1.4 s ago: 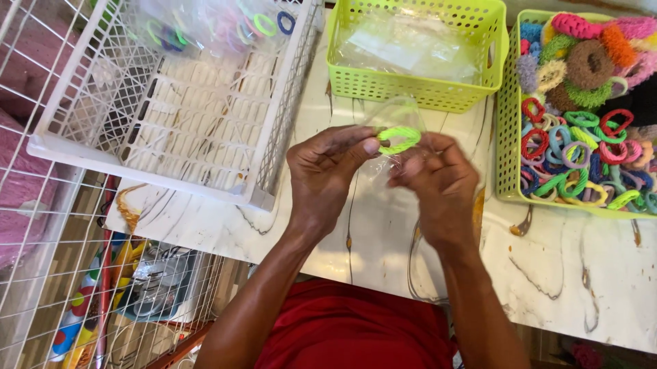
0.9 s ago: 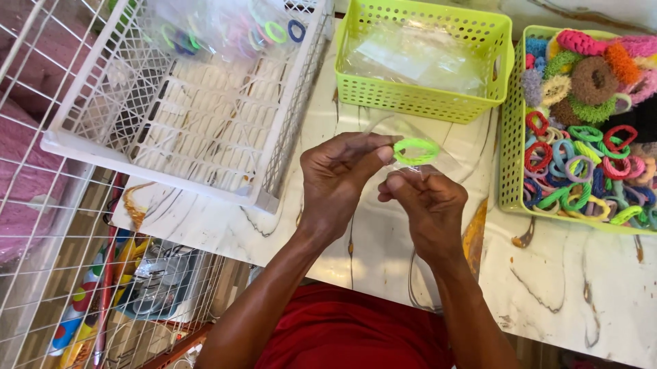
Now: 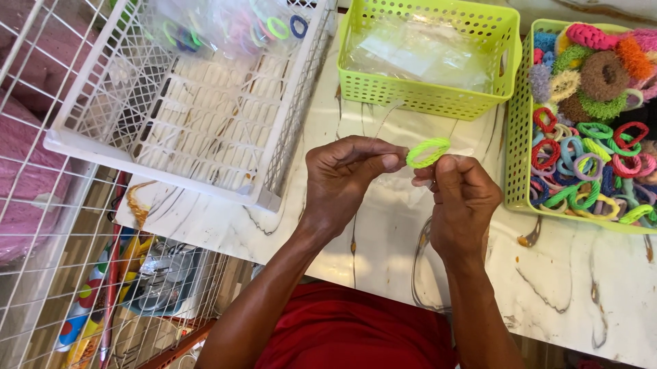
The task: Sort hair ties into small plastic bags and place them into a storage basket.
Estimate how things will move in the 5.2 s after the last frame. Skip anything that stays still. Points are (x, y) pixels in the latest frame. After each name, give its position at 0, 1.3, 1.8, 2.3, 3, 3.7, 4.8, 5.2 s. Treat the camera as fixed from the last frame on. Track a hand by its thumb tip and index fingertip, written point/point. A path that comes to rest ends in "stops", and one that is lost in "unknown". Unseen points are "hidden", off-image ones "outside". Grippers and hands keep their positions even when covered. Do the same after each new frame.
clear bag with lime hair tie: (427, 154) (313, 89) (161, 55) (175, 70) (170, 79) (186, 82) stops
small clear plastic bag: hidden hidden hidden hidden (399, 46) (439, 35) (402, 164) (414, 176)
left hand: (392, 161)/(396, 149) (287, 94)/(281, 89) (131, 37)/(124, 38) (144, 58)/(138, 49) (152, 62)/(121, 51) (171, 49)/(125, 8) (404, 181)/(395, 159) (397, 194)/(396, 188)
right hand: (447, 163)/(434, 163) (456, 164)/(454, 163) (466, 158)/(466, 160) (476, 90)/(479, 87) (418, 75)/(437, 59) (476, 31)/(480, 35) (428, 168)/(438, 151) (421, 192)/(438, 160)

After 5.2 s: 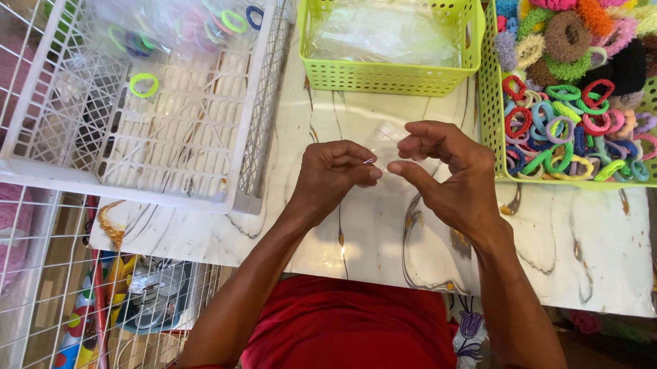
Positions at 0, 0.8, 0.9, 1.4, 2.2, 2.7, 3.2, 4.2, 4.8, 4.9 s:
small clear plastic bag: (388, 149) (388, 157) (385, 162) (397, 161) (448, 170) (424, 165) (410, 154) (404, 158) stops
green hair tie: (536, 162) (536, 162) (536, 162) (536, 162) (536, 162) (536, 162) (589, 161) (444, 183) (451, 197) (444, 200)
left hand: (374, 169)/(373, 163) (368, 165)/(366, 153) (369, 164)/(368, 154) (371, 166)/(377, 153) (455, 126)/(455, 107) (427, 114)/(425, 104) (399, 120)/(399, 113) (382, 111)/(401, 118) (367, 110)/(406, 123) (367, 110)/(406, 122)
right hand: (395, 164)/(408, 129) (400, 169)/(409, 147) (390, 181)/(398, 157) (390, 173)/(381, 163) (515, 192)/(461, 167) (540, 172)/(565, 144) (598, 170)/(607, 159) (449, 183)/(454, 186) (463, 206)/(470, 207) (455, 206)/(459, 213)

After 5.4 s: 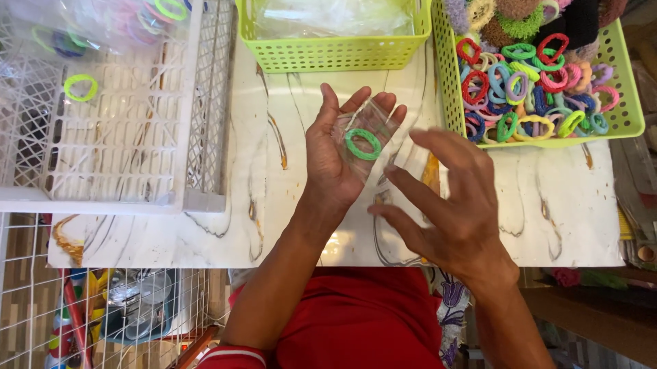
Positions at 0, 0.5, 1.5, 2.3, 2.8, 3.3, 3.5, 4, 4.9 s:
small clear plastic bag: (365, 138) (401, 153) (345, 116) outside (90, 93) (76, 87) (75, 85) (93, 79) (93, 79)
green hair tie: (362, 145) (406, 160) (311, 158) outside (90, 99) (76, 88) (75, 86) (93, 79) (93, 79)
left hand: (318, 87)/(364, 93) (352, 123)/(358, 108) (257, 162)/(250, 145) outside (34, 100)/(23, 101) (26, 105)/(23, 103) (34, 86)/(2, 105) (99, 120)/(66, 124) (107, 250)/(90, 238)
right hand: (376, 202)/(392, 170) (437, 147)/(436, 139) (396, 135)/(398, 130) (379, 126)/(380, 126) (378, 123)/(382, 127) (377, 123)/(381, 125) (375, 124)/(379, 125) (375, 126)/(379, 129) (299, 62)/outside

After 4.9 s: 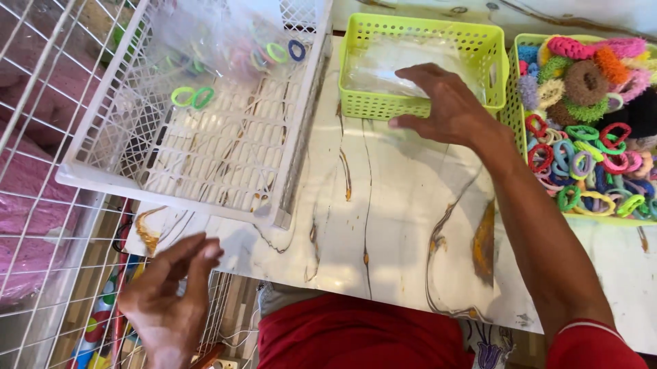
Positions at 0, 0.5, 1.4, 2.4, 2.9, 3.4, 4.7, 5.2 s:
small clear plastic bag: hidden (390, 72) (404, 180) (412, 146) (422, 117) (481, 65) (448, 75) (455, 78)
crinkled clear plastic bag: hidden hidden (401, 176) (404, 158) (390, 173) stops
left hand: (210, 249)/(200, 234) (256, 254)/(256, 242) (369, 216)/(360, 200) (390, 149)/(392, 143) (389, 120)/(387, 102) (439, 72)/(440, 59) (438, 76)/(442, 56) (441, 80)/(444, 61)
right hand: (395, 129)/(401, 70) (401, 98)/(412, 81) (446, 188)/(433, 178) (441, 129)/(441, 126) (452, 102)/(453, 94) (470, 77)/(493, 50) (460, 85)/(453, 69) (464, 85)/(471, 63)

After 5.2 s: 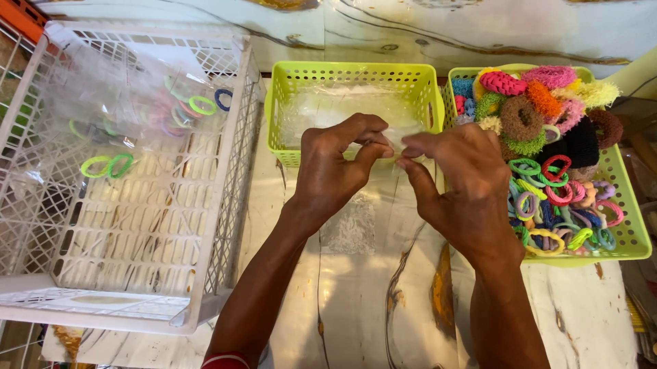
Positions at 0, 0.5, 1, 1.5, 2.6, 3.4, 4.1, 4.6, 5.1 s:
small clear plastic bag: (398, 147) (411, 149) (426, 158) (436, 150) (351, 152) (394, 184) (418, 205) (420, 202) (423, 212)
pink hair tie: (560, 195) (560, 195) (560, 195) (560, 195) (560, 195) (560, 195) (563, 224) (557, 245) (454, 247)
left hand: (385, 144)/(384, 125) (385, 148)/(394, 130) (383, 157)/(391, 145) (379, 133)/(361, 92) (324, 103)/(336, 117) (387, 123)/(391, 144) (417, 140)/(416, 162) (400, 142)/(415, 164) (400, 153)/(424, 160)
right hand: (409, 159)/(412, 141) (412, 169)/(413, 155) (418, 170)/(408, 159) (408, 170)/(392, 136) (359, 231)/(353, 173) (628, 262)/(626, 258) (553, 237)/(564, 223) (555, 259)/(559, 245) (475, 281)/(460, 246)

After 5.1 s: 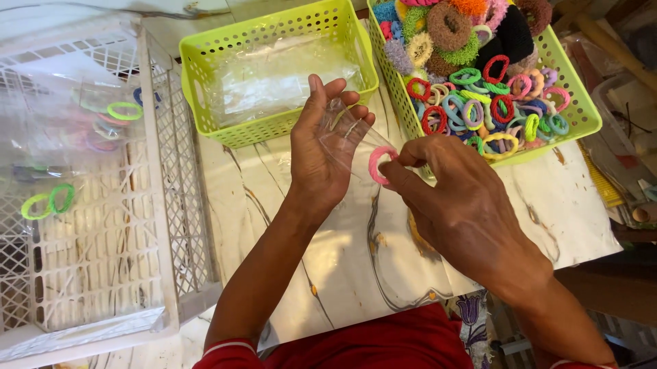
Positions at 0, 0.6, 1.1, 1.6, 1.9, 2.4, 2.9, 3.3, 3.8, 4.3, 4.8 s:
small clear plastic bag: (354, 141) (365, 144) (361, 140) (381, 136) (414, 126) (468, 129) (466, 136) (421, 146) (385, 144) (385, 135) (396, 135)
pink hair tie: (383, 165) (382, 165) (361, 145) (382, 144) (407, 133) (429, 157) (440, 157) (418, 162) (385, 159) (386, 155) (394, 156)
left hand: (307, 85)/(341, 86) (319, 87)/(345, 89) (319, 88)/(359, 96) (319, 90)/(375, 102) (344, 93)/(399, 101) (426, 169)/(427, 125) (411, 140)/(417, 125) (407, 149)/(408, 139) (357, 121)/(360, 110) (349, 120)/(357, 114) (352, 127)/(355, 110)
right hand: (414, 193)/(385, 162) (417, 193)/(391, 160) (390, 174)/(388, 151) (409, 160)/(405, 155) (450, 122)/(462, 125) (509, 105)/(504, 133) (535, 96)/(519, 120) (432, 138)/(440, 133) (390, 121)/(403, 116) (413, 107)/(418, 99) (412, 110)/(421, 95)

